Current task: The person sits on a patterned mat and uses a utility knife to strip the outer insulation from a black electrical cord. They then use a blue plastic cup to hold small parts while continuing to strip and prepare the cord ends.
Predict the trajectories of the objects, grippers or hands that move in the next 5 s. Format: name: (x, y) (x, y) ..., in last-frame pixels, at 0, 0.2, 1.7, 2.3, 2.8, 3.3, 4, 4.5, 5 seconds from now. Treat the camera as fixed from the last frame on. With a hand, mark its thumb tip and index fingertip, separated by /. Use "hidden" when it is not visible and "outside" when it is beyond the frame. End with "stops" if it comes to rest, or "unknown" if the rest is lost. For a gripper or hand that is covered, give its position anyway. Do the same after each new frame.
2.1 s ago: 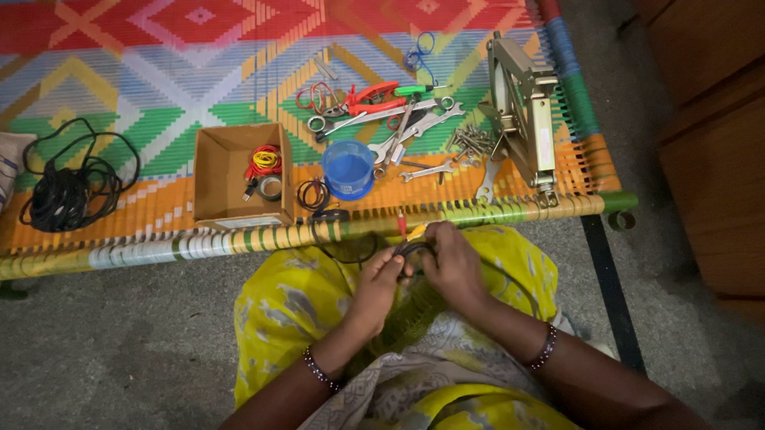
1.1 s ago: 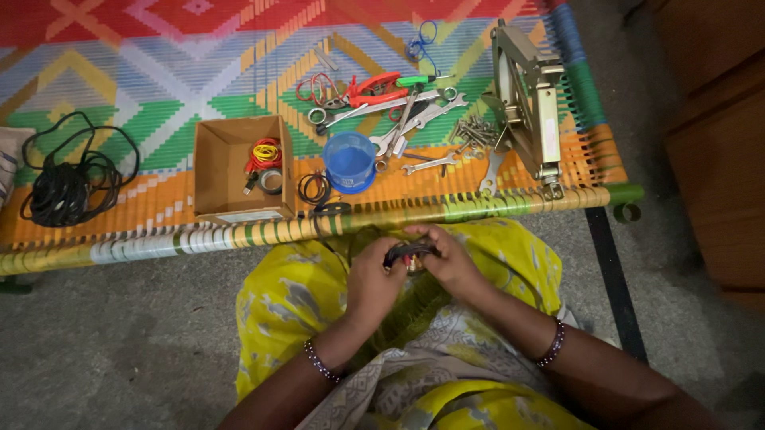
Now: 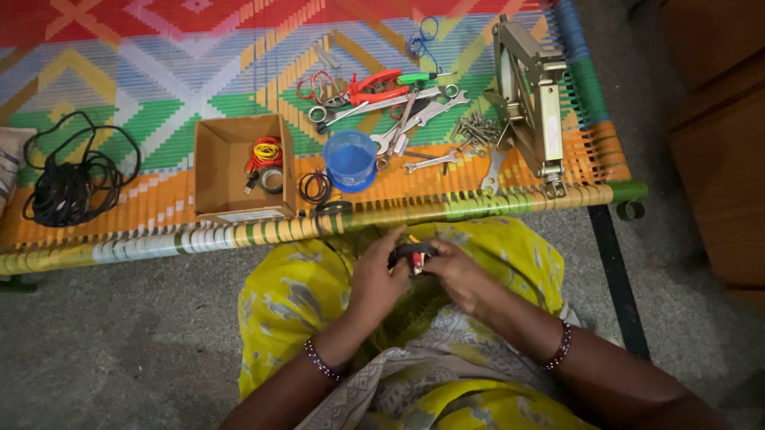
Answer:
left hand: (403, 261)/(401, 224) (403, 263)/(401, 225) (398, 254)/(398, 240) (401, 261)/(400, 254) (405, 257)/(410, 254) (417, 269)/(425, 244) (421, 264)/(416, 246) (405, 252)/(408, 243) (410, 252)/(412, 241)
right hand: (418, 263)/(412, 254) (420, 261)/(415, 251) (426, 265)/(426, 262) (424, 260)/(421, 244) (419, 266)/(409, 249) (429, 242)/(428, 232) (440, 230)/(438, 230) (436, 235)/(433, 230) (450, 221)/(448, 220)

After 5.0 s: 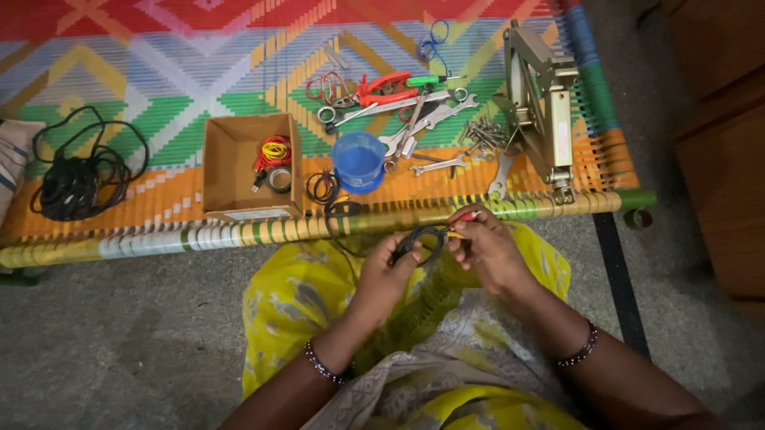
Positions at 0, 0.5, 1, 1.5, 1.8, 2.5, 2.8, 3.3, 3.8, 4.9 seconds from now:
black AV cable with red, yellow and white plugs: (420, 245) (412, 243) (411, 249) (415, 249) (420, 258) (421, 246) (420, 237) (405, 228) (342, 204) (411, 261)
left hand: (418, 254)/(419, 244) (404, 251)/(403, 229) (397, 255)/(400, 224) (402, 246)/(400, 231) (408, 260)/(412, 246) (405, 248)/(412, 229) (414, 258)/(416, 229) (397, 240)/(400, 231) (329, 218)/(337, 214) (405, 270)/(409, 252)
right hand: (458, 224)/(457, 222) (463, 221)/(452, 215) (425, 266)/(411, 245) (429, 267)/(420, 248) (429, 257)/(421, 239) (439, 246)/(428, 238) (441, 236)/(435, 232) (439, 239)/(428, 220) (406, 292)/(386, 296) (425, 271)/(416, 233)

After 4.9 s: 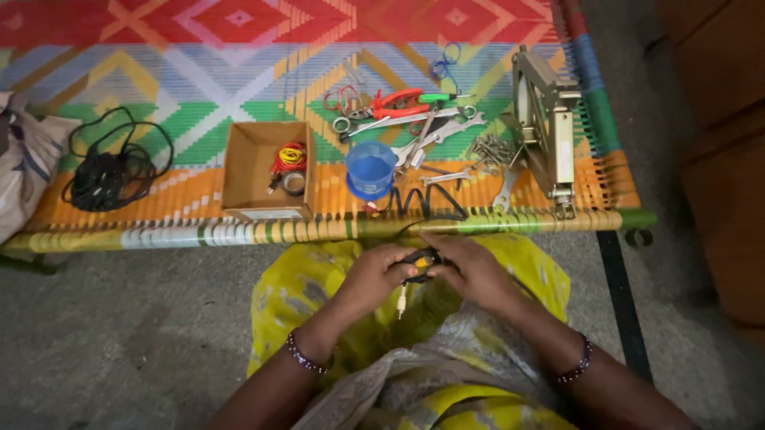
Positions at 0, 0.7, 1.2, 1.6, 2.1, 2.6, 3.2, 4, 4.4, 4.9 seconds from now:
black AV cable with red, yellow and white plugs: (418, 263) (427, 242) (412, 248) (413, 261) (405, 247) (419, 248) (422, 249) (426, 258) (422, 257) (428, 261)
left hand: (412, 271)/(417, 255) (426, 257)/(426, 230) (410, 252)/(413, 240) (418, 266)/(415, 261) (396, 246)/(402, 242) (412, 256)/(418, 251) (420, 257)/(427, 260) (421, 260)/(424, 246) (415, 254)/(421, 238) (426, 263)/(421, 232)
right hand: (431, 273)/(425, 236) (447, 249)/(440, 241) (446, 257)/(442, 222) (426, 283)/(416, 239) (447, 271)/(435, 263) (428, 268)/(433, 245) (430, 274)/(427, 259) (443, 253)/(432, 239) (439, 259)/(427, 251) (439, 256)/(434, 250)

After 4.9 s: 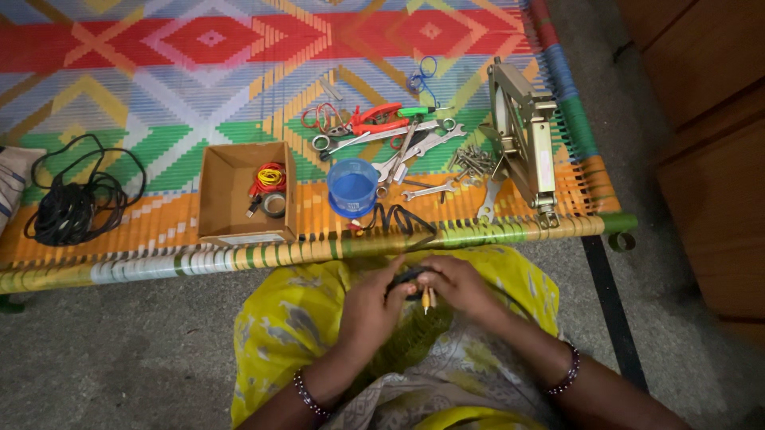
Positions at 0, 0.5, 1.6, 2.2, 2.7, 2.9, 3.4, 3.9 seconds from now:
black AV cable with red, yellow and white plugs: (411, 282) (416, 266) (406, 288) (462, 248) (515, 207) (530, 201) (559, 205) (601, 211)
left hand: (409, 286)/(402, 254) (409, 282)/(404, 261) (406, 289)/(405, 275) (402, 278)/(391, 276) (343, 242)/(335, 237) (356, 266)/(347, 267) (256, 279)/(278, 264) (238, 307)/(231, 291)
right hand: (422, 275)/(417, 269) (439, 259)/(427, 262) (423, 292)/(401, 263) (486, 239)/(470, 227) (533, 199)/(528, 191) (541, 194)/(536, 189) (566, 194)/(560, 189) (603, 195)/(591, 189)

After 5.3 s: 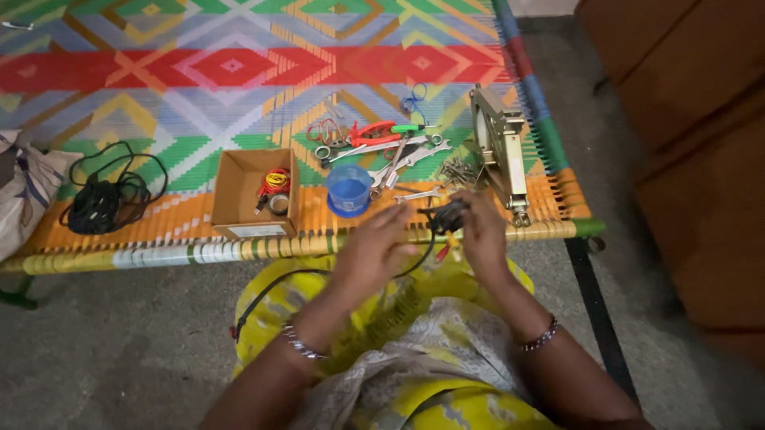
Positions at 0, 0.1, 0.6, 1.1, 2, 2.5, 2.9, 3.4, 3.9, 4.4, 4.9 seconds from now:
black AV cable with red, yellow and white plugs: (446, 219) (435, 226) (409, 242) (401, 254) (417, 232) (401, 244) (388, 238) (400, 248) (399, 251) (401, 250) (409, 249)
left hand: (417, 247)/(414, 209) (430, 245)/(421, 203) (404, 255)/(410, 248) (399, 255)/(405, 254) (396, 251)/(404, 234) (398, 253)/(399, 253) (386, 246)/(392, 241) (406, 260)/(409, 262) (409, 262)/(402, 262) (399, 252)/(400, 251) (403, 255)/(397, 258)
right hand: (464, 207)/(455, 196) (450, 218)/(440, 206) (422, 237)/(414, 226) (408, 260)/(397, 233) (429, 227)/(420, 220) (411, 247)/(407, 235) (407, 251)/(411, 218) (411, 259)/(397, 223) (417, 256)/(404, 225) (421, 258)/(406, 235) (418, 254)/(418, 244)

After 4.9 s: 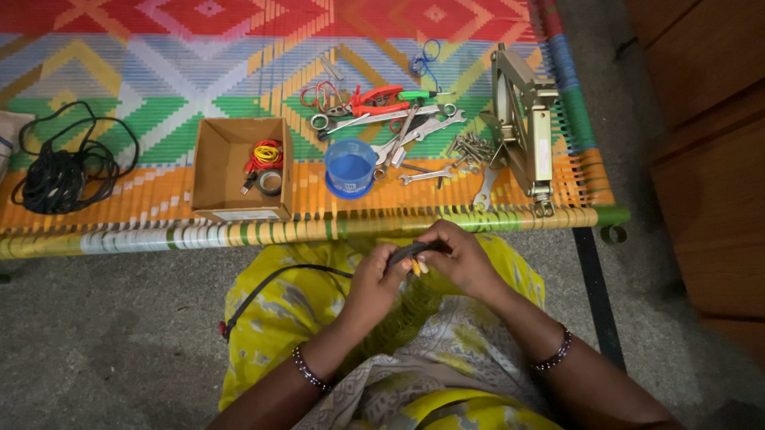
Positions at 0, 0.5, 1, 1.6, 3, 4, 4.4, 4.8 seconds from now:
black AV cable with red, yellow and white plugs: (414, 253) (404, 265) (418, 240) (408, 247) (411, 259) (409, 256) (408, 263) (416, 249)
left hand: (407, 261)/(400, 264) (407, 261)/(406, 266) (414, 267)/(407, 259) (394, 253)/(403, 252) (405, 258)/(397, 258) (403, 260)/(400, 248) (411, 264)/(403, 253) (396, 251)/(403, 230)
right hand: (423, 258)/(423, 246) (407, 276)/(400, 246) (433, 233)/(423, 225) (418, 249)/(412, 233) (423, 252)/(409, 231) (420, 261)/(408, 235) (423, 263)/(409, 240) (428, 246)/(422, 235)

